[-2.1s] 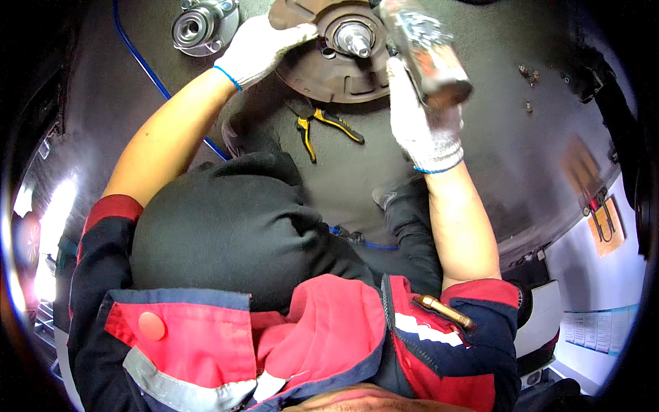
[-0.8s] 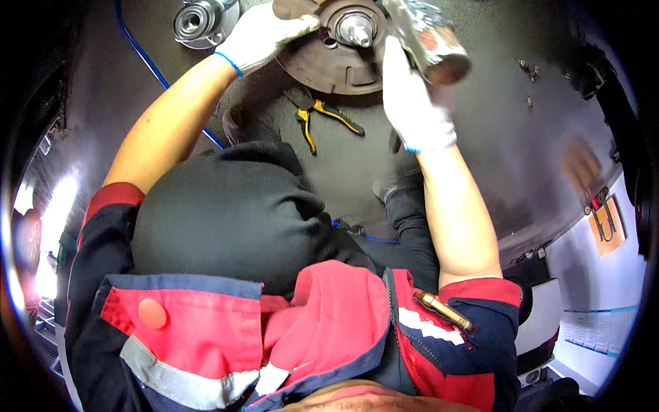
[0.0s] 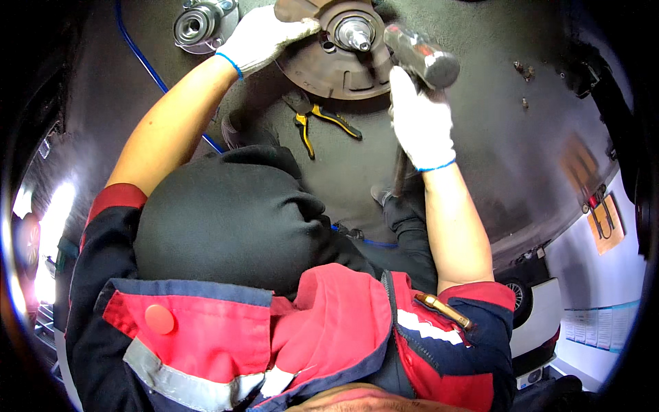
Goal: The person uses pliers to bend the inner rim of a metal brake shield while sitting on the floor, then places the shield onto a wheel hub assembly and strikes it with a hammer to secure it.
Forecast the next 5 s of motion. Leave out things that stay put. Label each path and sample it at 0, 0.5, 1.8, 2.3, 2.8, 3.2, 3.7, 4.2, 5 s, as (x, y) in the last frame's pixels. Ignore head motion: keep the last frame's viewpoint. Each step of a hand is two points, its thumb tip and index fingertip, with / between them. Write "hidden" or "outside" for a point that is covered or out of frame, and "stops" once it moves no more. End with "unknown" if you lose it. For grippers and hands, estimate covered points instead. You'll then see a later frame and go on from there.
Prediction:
steel sledge hammer: (420, 60) (385, 77) (379, 78) (378, 80) (383, 82) (387, 78) (432, 96) (426, 84) (425, 79)
left hand: (313, 32)/(308, 23) (306, 29)/(299, 24) outside outside (345, 6)/outside outside outside/(295, 8) outside/(293, 12) outside/(292, 3)
right hand: (389, 77)/(395, 76) (363, 93)/(377, 84) (363, 99)/(368, 81) (376, 82)/(366, 74) (368, 90)/(367, 78) (355, 87)/(373, 72) (398, 89)/(415, 88) (390, 84)/(395, 87) (388, 81)/(389, 89)

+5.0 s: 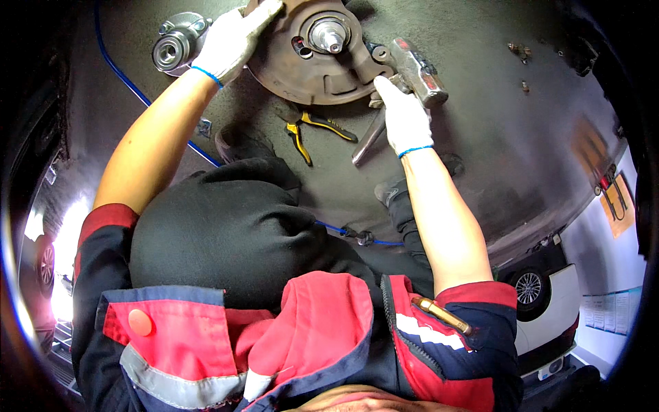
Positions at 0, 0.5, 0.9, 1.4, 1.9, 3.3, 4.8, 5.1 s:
steel sledge hammer: (415, 75) (413, 74) (412, 72) (407, 73) (405, 74) (437, 90) stops
rusty brake shield on spindle knuckle: (313, 47) (315, 48) (314, 49) (315, 42) (309, 33) (312, 32) (313, 31) (340, 40)
left hand: (268, 5)/(270, 13) (282, 0)/(276, 3) (285, 2)/outside outside (314, 91)/(340, 68) (321, 84)/(347, 71) (314, 91)/(348, 77) (284, 86)/(303, 75)
right hand: (378, 81)/(382, 89) (379, 79)/(378, 86) (383, 80)/(387, 85) (374, 80)/(377, 85) (373, 80)/(378, 83) outside (328, 4)/outside (366, 41)/(368, 61)

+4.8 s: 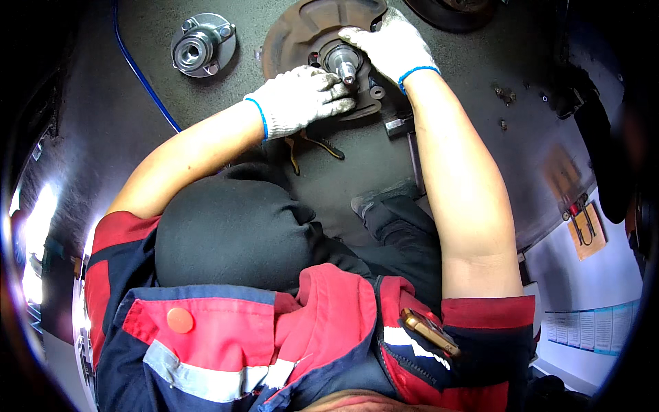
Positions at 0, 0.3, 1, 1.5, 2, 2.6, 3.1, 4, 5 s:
steel sledge hammer: (407, 130) (407, 130) (407, 130) (407, 130) (407, 130) (407, 130) (414, 149) (370, 140) (380, 154)
rusty brake shield on spindle knuckle: (327, 54) (350, 67) (345, 75) (332, 79) (334, 76) (342, 81) stops
left hand: (318, 108)/(349, 100) (295, 101)/(312, 93) (311, 106)/(327, 54) (307, 112)/(319, 60) (305, 114)/(317, 60) (299, 91)/(273, 44) (298, 78)/(293, 62) (305, 80)/(298, 63) (311, 89)/(301, 66)
right hand: (348, 33)/(384, 21) (372, 71)/(369, 87) (363, 42)/(397, 22) (345, 53)/(373, 31) (346, 49)/(373, 31) (429, 134)/(446, 130) (409, 133)/(423, 128) (379, 120)/(389, 103) (399, 117)/(410, 101)

